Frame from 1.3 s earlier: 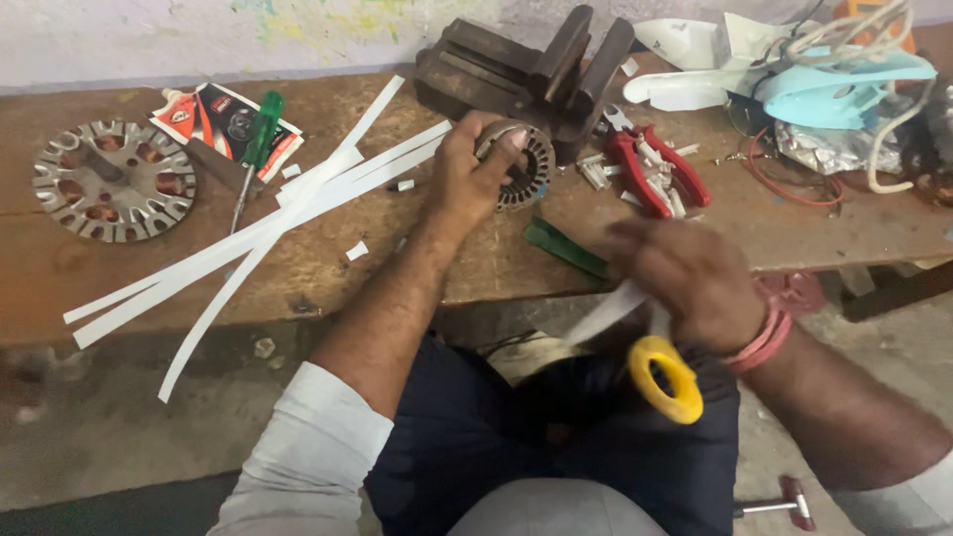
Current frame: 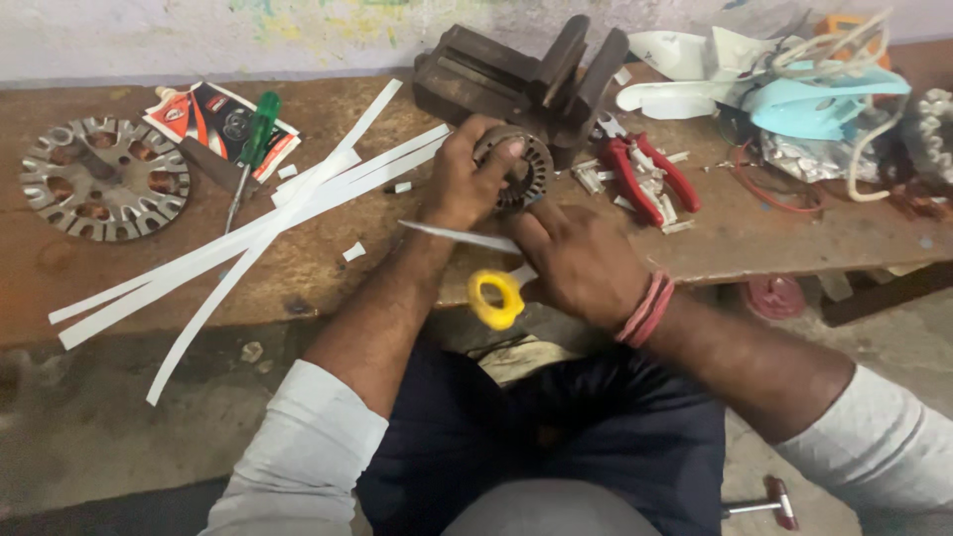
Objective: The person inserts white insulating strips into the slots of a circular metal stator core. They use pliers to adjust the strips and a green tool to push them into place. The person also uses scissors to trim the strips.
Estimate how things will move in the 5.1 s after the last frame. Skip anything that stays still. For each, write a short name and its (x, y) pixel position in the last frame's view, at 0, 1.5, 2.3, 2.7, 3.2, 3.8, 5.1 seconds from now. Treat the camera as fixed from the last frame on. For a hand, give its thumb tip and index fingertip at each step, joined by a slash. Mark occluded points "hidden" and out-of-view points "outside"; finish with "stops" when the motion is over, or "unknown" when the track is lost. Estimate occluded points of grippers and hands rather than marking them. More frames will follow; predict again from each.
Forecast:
slotted circular metal stator core: (514, 165) (506, 189) (516, 211) (517, 209) stops
yellow-handled scissors: (514, 272) (702, 195) stops
left hand: (517, 142)/(510, 133) (502, 175)/(484, 152) (511, 199)/(507, 173) (508, 193)/(502, 165) (510, 192)/(507, 169) (508, 189)/(509, 163) (507, 187)/(501, 158)
right hand: (531, 289)/(511, 226) (582, 216)/(587, 209) (555, 219)/(575, 212) (545, 202)/(565, 198) (534, 192)/(556, 191) (545, 192)/(565, 184) (536, 196)/(564, 200)

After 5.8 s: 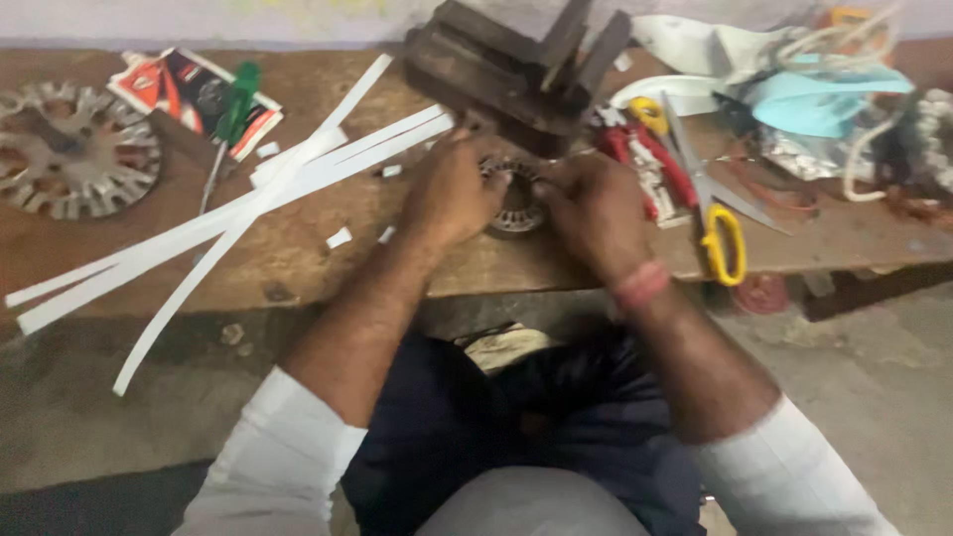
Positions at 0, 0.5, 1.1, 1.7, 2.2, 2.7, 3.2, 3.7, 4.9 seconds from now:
right hand: (540, 184)/(556, 171) (537, 190)/(556, 185) (535, 164)/(557, 156) (543, 199)/(560, 188) (544, 200)/(551, 184) (542, 190)/(565, 182) (538, 173)/(565, 174) (539, 175)/(557, 157) (544, 179)/(568, 174)

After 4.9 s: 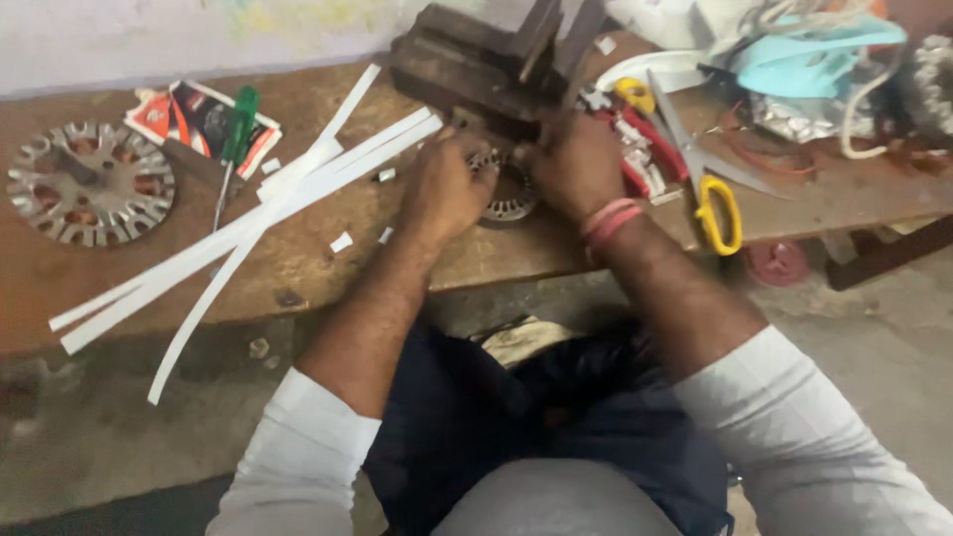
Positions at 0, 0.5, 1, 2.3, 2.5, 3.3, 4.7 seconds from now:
left hand: (493, 173)/(483, 152) (491, 175)/(481, 157) (495, 177)/(485, 156) (507, 174)/(491, 131) (516, 175)/(504, 148) (489, 185)/(474, 153) (493, 192)/(478, 170)
right hand: (524, 164)/(546, 157) (523, 157)/(541, 140) (526, 183)/(540, 168) (543, 160)/(564, 163) (594, 177)/(601, 186) (539, 202)/(565, 198) (516, 175)/(534, 164)

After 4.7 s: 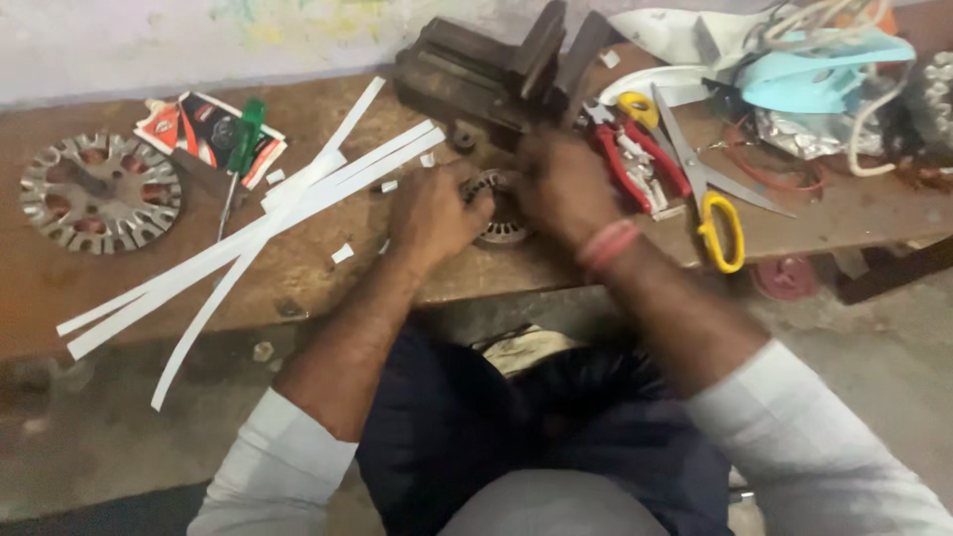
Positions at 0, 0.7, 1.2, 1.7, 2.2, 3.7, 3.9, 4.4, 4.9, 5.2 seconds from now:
slotted circular metal stator core: (497, 208) (508, 214) (497, 205) (500, 210) (499, 208) (503, 189) (504, 192) (514, 202) (509, 202) (510, 210)
green folded sheet tool: hidden hidden hidden hidden hidden hidden (564, 193) (586, 177) hidden hidden
left hand: (492, 200)/(479, 178) (488, 200)/(476, 173) (485, 199)/(472, 172) (487, 201)/(475, 174) (489, 195)/(475, 176) (491, 183)/(456, 166) (496, 185)/(458, 160) (504, 193)/(479, 165) (498, 196)/(481, 163) (500, 196)/(484, 173)
right hand: (516, 184)/(534, 173) (537, 191)/(544, 180) (530, 193)/(544, 184) (527, 172)/(541, 173) (519, 171)/(535, 167) (533, 212)/(551, 207) (573, 184)/(582, 189) (588, 186)/(591, 181) (557, 206)/(580, 205) (518, 178)/(545, 167)

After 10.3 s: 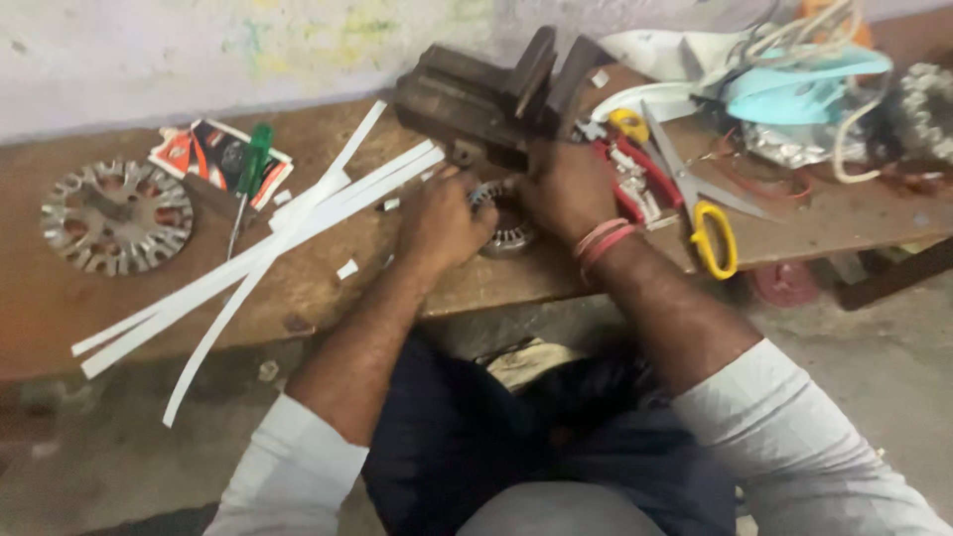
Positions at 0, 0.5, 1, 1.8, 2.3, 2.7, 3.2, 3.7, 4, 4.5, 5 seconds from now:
green folded sheet tool: hidden hidden hidden (585, 181) (565, 178) hidden hidden hidden hidden hidden hidden
left hand: (492, 205)/(476, 181) (490, 208)/(480, 181) (492, 203)/(470, 181) (509, 205)/(494, 175) (493, 210)/(458, 162) (514, 266)/(481, 152) stops
right hand: (514, 186)/(538, 175) (513, 180)/(539, 165) (519, 194)/(532, 178) (593, 179)/(596, 191) (573, 190)/(576, 174) (519, 228)/(552, 224) (514, 215)/(536, 209) (516, 214)/(537, 210) (515, 216)/(534, 210) (523, 220)/(549, 221) (516, 200)/(538, 198)

